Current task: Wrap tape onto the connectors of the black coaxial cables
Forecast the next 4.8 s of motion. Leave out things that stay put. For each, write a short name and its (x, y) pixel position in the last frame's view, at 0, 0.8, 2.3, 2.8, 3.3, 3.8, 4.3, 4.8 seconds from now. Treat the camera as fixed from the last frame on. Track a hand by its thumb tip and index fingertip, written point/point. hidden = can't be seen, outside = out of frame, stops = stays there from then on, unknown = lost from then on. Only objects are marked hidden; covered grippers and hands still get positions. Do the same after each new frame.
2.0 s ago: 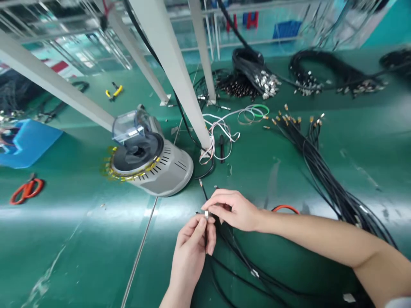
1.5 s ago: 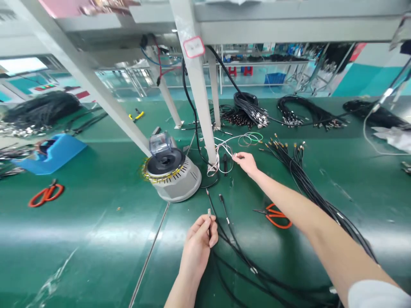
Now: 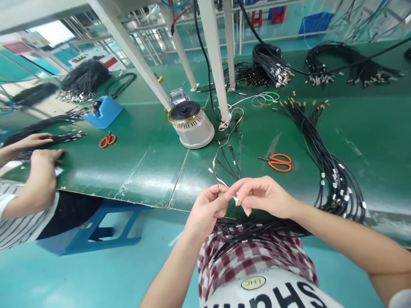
black coaxial cable with silver connector: (217, 195) (213, 204) (215, 183) stops
long white tape strip: (215, 161) (210, 160) (206, 163) stops
left hand: (231, 193)/(230, 199) (229, 197)/(228, 195) (214, 191)/(213, 180) (215, 191)/(214, 180) (218, 192)/(217, 181) (218, 192)/(218, 181) (218, 198)/(216, 188) (216, 194)/(213, 188)
right hand: (242, 206)/(238, 206) (234, 197)/(230, 197) (221, 188)/(220, 190) (217, 188)/(219, 189) (220, 190)/(221, 190) (223, 188)/(222, 191) (223, 191)/(222, 192) (219, 190)/(222, 193)

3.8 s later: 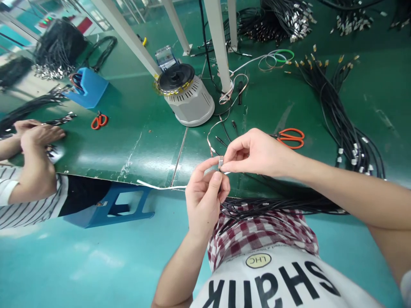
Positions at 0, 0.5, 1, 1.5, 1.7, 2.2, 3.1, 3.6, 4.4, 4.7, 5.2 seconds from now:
black coaxial cable with silver connector: (221, 163) (219, 163) (218, 163) (216, 167) (217, 167) (214, 169) (215, 169) (222, 177) stops
long white tape strip: (209, 142) (208, 142) (207, 142) (201, 143) (200, 143) (203, 144) (201, 142) (199, 142) (199, 143) (198, 140) (199, 140)
left hand: (221, 173)/(219, 160) (220, 179)/(217, 169) (218, 176)/(215, 169) (218, 176)/(215, 169) (219, 178)/(214, 165) (214, 176)/(214, 168) (215, 178)/(207, 167) (225, 180)/(230, 181) (222, 185)/(222, 189) (223, 183)/(227, 187) (224, 184)/(228, 186)
right hand: (226, 169)/(226, 172) (226, 172)/(225, 173) (222, 171)/(225, 174) (218, 173)/(221, 177) (219, 175)/(222, 176) (218, 175)/(220, 177) (217, 169)/(221, 164) (225, 175)/(225, 175) (222, 183)/(221, 181) (223, 181)/(223, 182) (224, 180)/(225, 181)

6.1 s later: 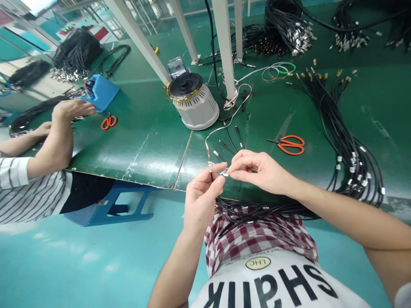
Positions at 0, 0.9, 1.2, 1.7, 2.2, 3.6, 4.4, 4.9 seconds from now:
black coaxial cable with silver connector: (211, 170) (209, 173) (206, 174) (217, 163) (221, 163) (225, 163) (214, 166) (211, 165)
left hand: (225, 178)/(225, 166) (226, 179)/(225, 170) (228, 181)/(224, 175) (219, 176)/(214, 162) (221, 177)/(218, 163) (225, 183)/(221, 169) (216, 175)/(212, 170) (215, 175)/(212, 170)
right hand: (232, 176)/(228, 176) (233, 187)/(229, 186) (231, 182)/(228, 184) (227, 172)/(225, 174) (225, 170)/(225, 174) (225, 175)/(230, 174) (222, 172)/(222, 175) (221, 171)/(224, 176)

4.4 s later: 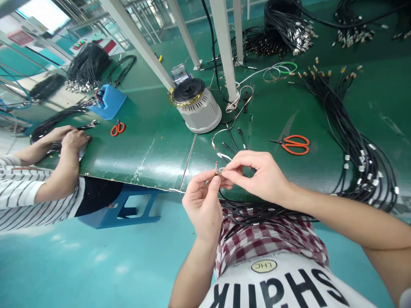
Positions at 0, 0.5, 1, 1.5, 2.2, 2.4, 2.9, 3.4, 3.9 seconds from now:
black coaxial cable with silver connector: (217, 169) (215, 167) (218, 167) (218, 168) (223, 167) stops
left hand: (220, 178)/(216, 173) (219, 177)/(216, 173) (222, 177)/(219, 173) (222, 178)/(219, 173) (226, 179)/(222, 167) (226, 179)/(222, 167) (228, 181)/(217, 170) (227, 181)/(222, 172) (223, 174)/(220, 169)

